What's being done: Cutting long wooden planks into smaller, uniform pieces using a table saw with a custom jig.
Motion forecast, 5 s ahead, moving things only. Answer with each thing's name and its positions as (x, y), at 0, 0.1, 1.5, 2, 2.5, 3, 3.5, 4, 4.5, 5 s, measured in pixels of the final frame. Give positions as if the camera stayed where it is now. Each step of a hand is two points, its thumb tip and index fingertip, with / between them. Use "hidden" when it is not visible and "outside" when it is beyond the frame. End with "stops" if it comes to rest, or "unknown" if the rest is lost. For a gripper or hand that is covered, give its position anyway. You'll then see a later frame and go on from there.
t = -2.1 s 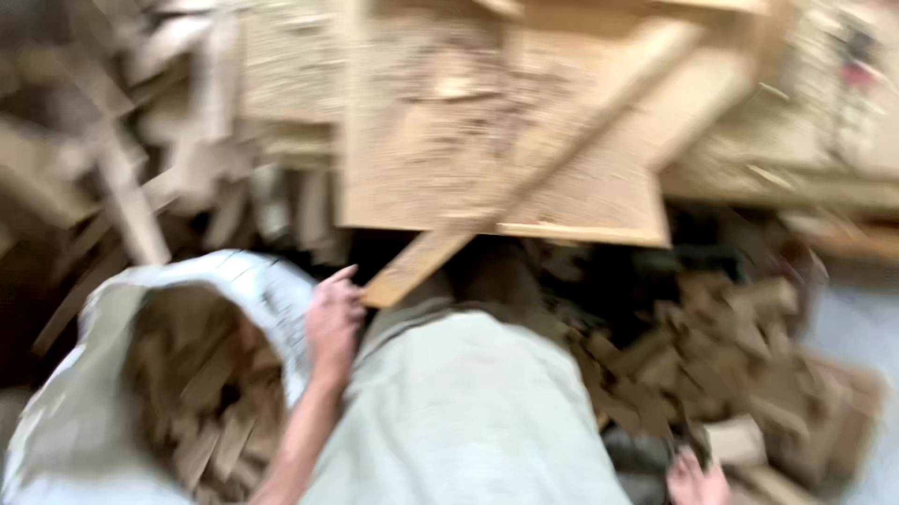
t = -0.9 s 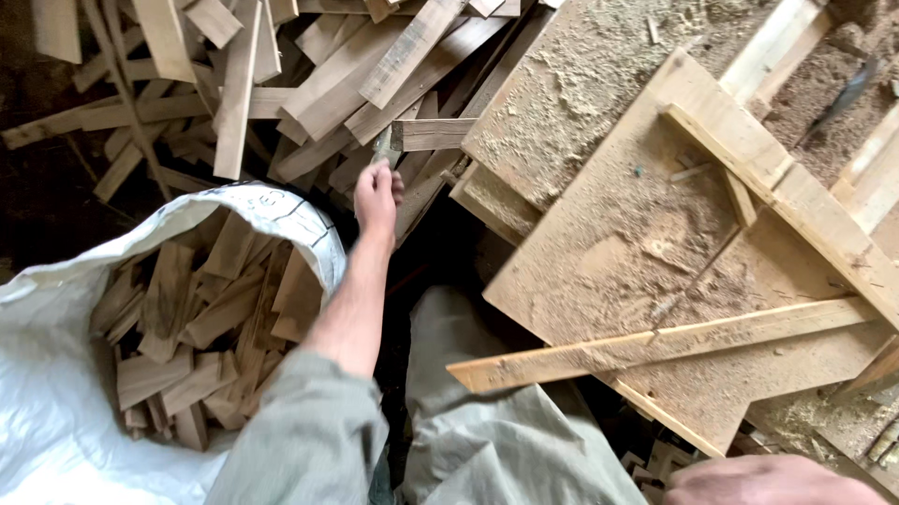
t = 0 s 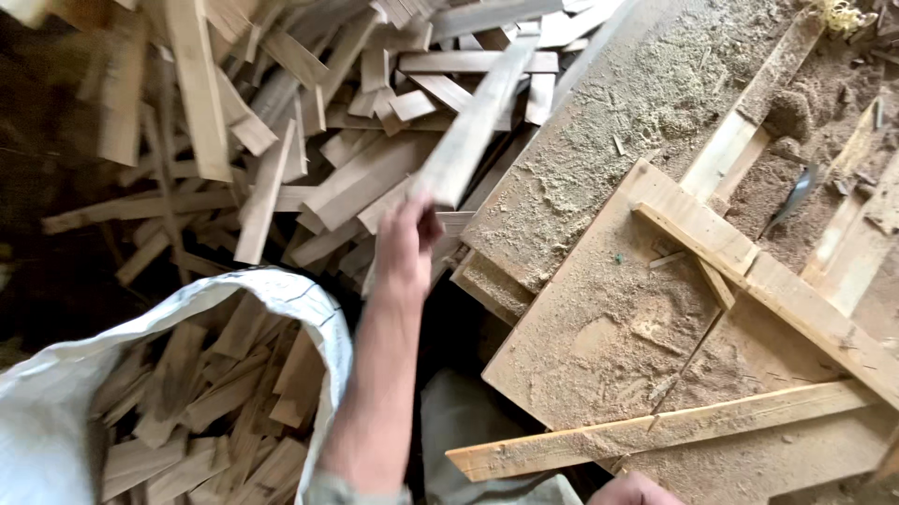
wooden crosscut sled jig: (709, 362) (709, 362) (709, 362) (709, 362) (709, 362) (709, 362) (709, 362) (709, 362) (709, 362) (733, 324)
long gray-brown plank: (475, 123) (485, 153) (711, 336) (743, 271) (825, 317) (650, 175) (529, 86) (602, 111) (612, 113) (646, 76)
left hand: (426, 194)/(427, 210) (430, 240)/(432, 250) (586, 264)/(618, 239) (625, 246)/(597, 207) (735, 249)/(696, 215) (597, 198)/(567, 186) (495, 117)/(464, 110) (683, 225)/(709, 181) (660, 266)/(713, 239) (689, 229)/(742, 201)

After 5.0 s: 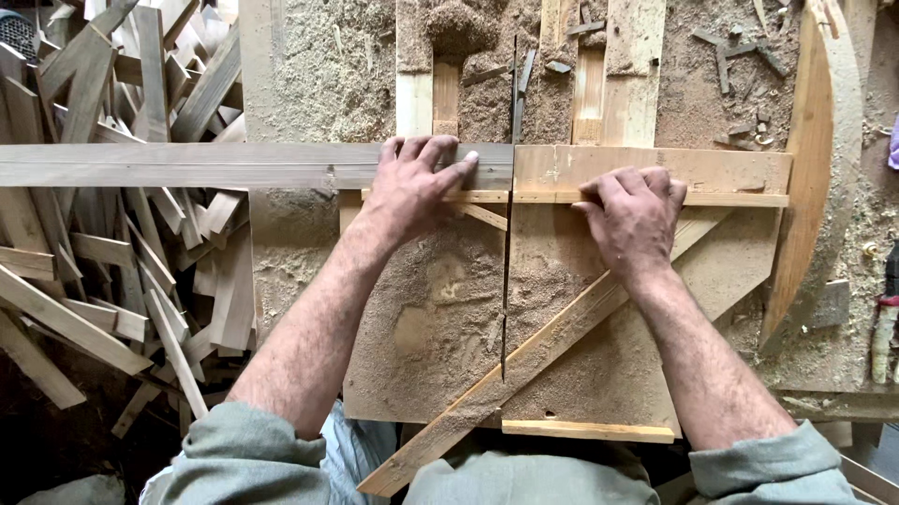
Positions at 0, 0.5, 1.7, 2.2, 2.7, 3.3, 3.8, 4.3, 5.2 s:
wooden crosscut sled jig: (544, 281) (547, 228) (533, 351) (534, 277) (540, 252) (537, 346) (537, 346) (539, 269) (542, 351)
long gray-brown plank: (246, 166) (239, 113) (363, 238) (354, 160) (358, 134) (364, 230) (424, 228) (411, 151) (401, 232)
left hand: (449, 218)/(469, 165) (451, 165)/(472, 112) (549, 276)/(563, 238) (432, 210)/(447, 155) (431, 182)/(450, 127) (515, 257)/(524, 222) (565, 253)/(569, 231) (430, 202)/(450, 148) (492, 261)/(504, 225)
right hand: (588, 208)/(592, 191) (589, 153)/(594, 140) (585, 261)/(583, 208) (592, 191)/(576, 149) (590, 160)/(580, 117) (540, 391)/(543, 370) (578, 274)/(578, 202) (582, 178)/(568, 136) (539, 378)/(540, 355)

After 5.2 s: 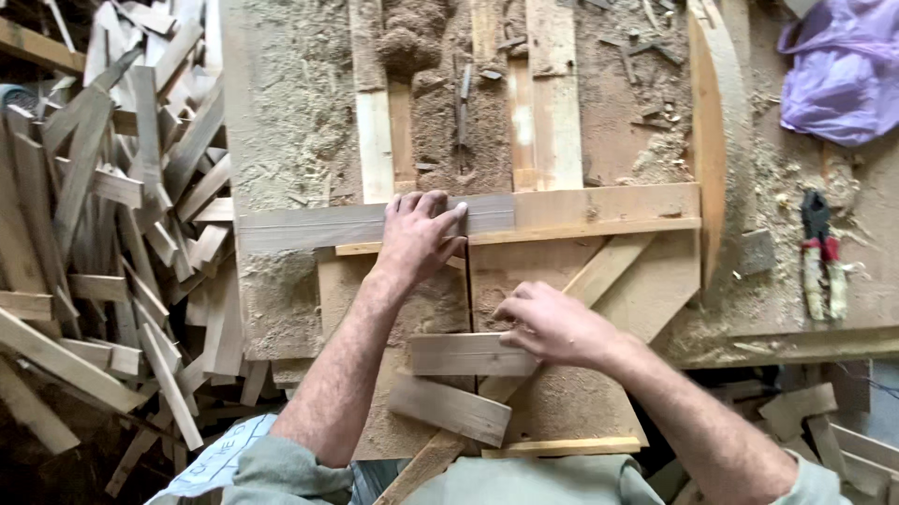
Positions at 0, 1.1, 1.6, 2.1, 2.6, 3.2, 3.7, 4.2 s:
wooden crosscut sled jig: (508, 313) (501, 241) (501, 256) (508, 308) (508, 308) (502, 218) (499, 294) (499, 294)
long gray-brown plank: (375, 224) (437, 147) (387, 162) (488, 209) (503, 206) (488, 107) (442, 195) hidden
short wooden piece: (472, 355) (463, 305) stops
short wooden piece: hidden hidden (513, 152) (481, 359) stops
short wooden piece: hidden hidden hidden hidden hidden hidden (530, 213) (586, 285)
left hand: (460, 243)/(466, 210) (398, 191)/(405, 149) (396, 203)/(405, 159) (499, 234)/(505, 206) (482, 252)/(480, 211) (426, 159)/(427, 134) (458, 205)/(416, 191) unknown
right hand: (507, 336)/(508, 318) (529, 168)/(515, 126) (518, 160)/(522, 124) (538, 332)/(549, 322) (533, 237)/(521, 189) (532, 137)/(513, 98) (559, 214)/(556, 202) (606, 296)/(596, 285)

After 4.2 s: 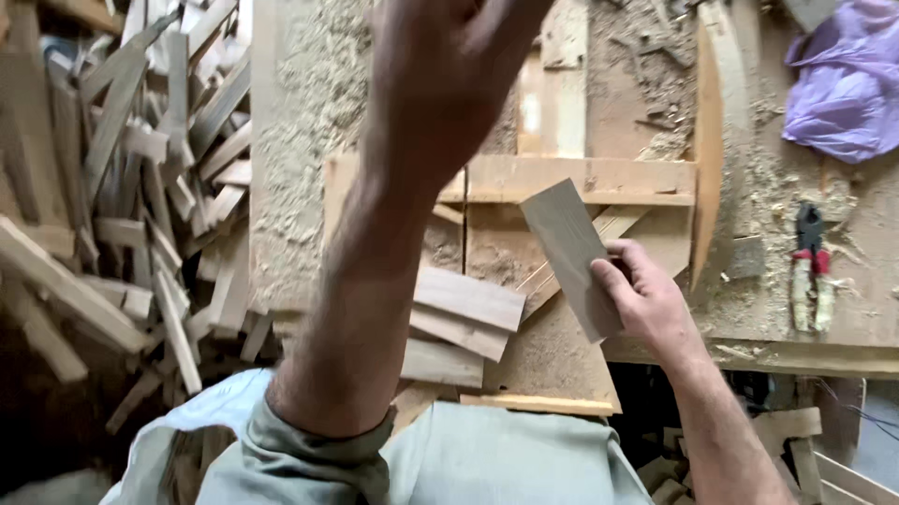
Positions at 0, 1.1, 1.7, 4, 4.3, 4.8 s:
short wooden piece: (573, 260) (275, 423) outside hidden hidden hidden
bundle of wooden planks: hidden (217, 298) (217, 298) (139, 342) (46, 411) (89, 323)
right hand: (591, 271)/(584, 261) (317, 469)/(301, 395) outside (329, 477)/(351, 445) (205, 462)/(221, 449) (162, 474)/(252, 393)

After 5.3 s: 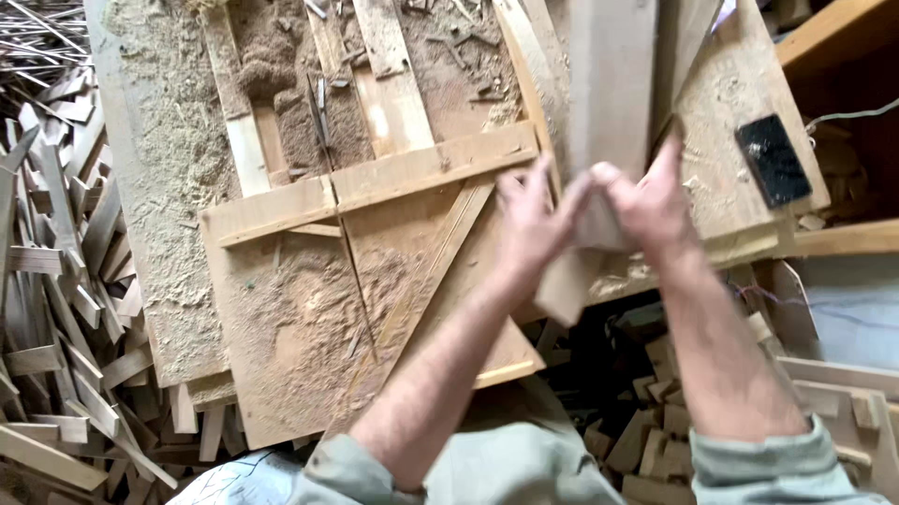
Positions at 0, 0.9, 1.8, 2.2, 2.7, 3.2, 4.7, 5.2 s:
wooden crosscut sled jig: (379, 281) (379, 281) (379, 281) (379, 281) (379, 281) (379, 281) (395, 257) (383, 193)
bundle of wooden planks: (618, 126) (597, 98) (574, 99) stops
pale plank with dark grain line: hidden hidden (626, 75) (541, 79) (160, 274) (175, 252) (181, 215) (173, 151)
left hand: (591, 198)/(556, 160) (485, 371)/(484, 344) (433, 370)/(433, 340) (375, 307)/(380, 278) (166, 275)/(182, 261) (193, 265)/(188, 271) (311, 231)/(306, 183) (300, 172)/(300, 112)
right hand: (580, 165)/(659, 115) (622, 218)/(643, 189) (656, 216)/(642, 226) (566, 250)/(552, 241) (387, 269)/(380, 257) (364, 226)/(369, 210) (418, 189)/(416, 177) (398, 124)/(406, 113)

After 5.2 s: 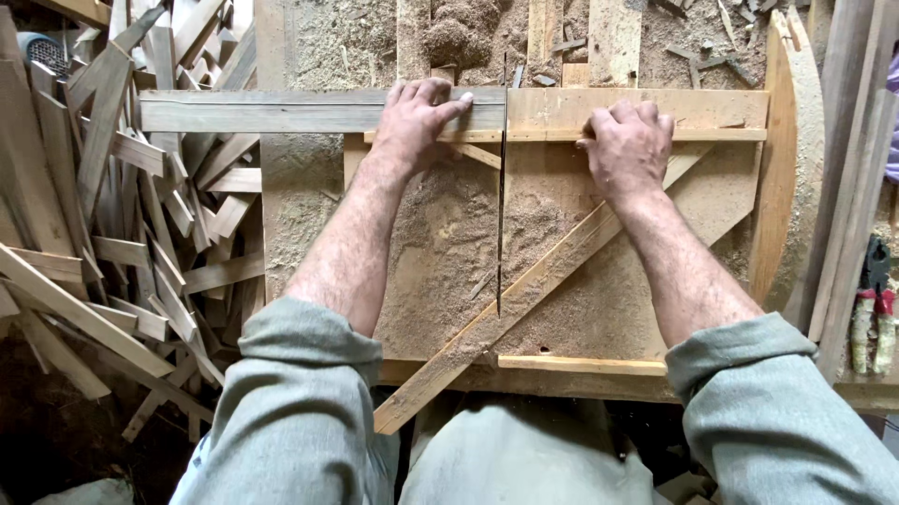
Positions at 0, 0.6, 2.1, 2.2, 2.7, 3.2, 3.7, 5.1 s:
wooden crosscut sled jig: (538, 220) (527, 328) (536, 220) (534, 231) (533, 326) (533, 326) (533, 290) (531, 334)
pale plank with dark grain line: (323, 111) (378, 221) (433, 111) (427, 120) (416, 222) (491, 221) (507, 185) (562, 223)
short wooden piece with dark grain: hidden hidden hidden hidden (495, 356) (466, 399) stops
left hand: (449, 166)/(474, 98) (520, 258)/(527, 217) (439, 157)/(449, 107) (433, 167)/(445, 127) (473, 246)/(482, 222) (558, 241)/(557, 225) (428, 228)/(442, 180) (541, 248)/(539, 235)
right hand: (581, 144)/(596, 134) (645, 317)/(638, 305) (578, 147)/(565, 92) (578, 159)/(564, 111) (534, 348)/(538, 334) (577, 268)/(582, 218) (573, 211)/(564, 174) (589, 335)/(589, 318)

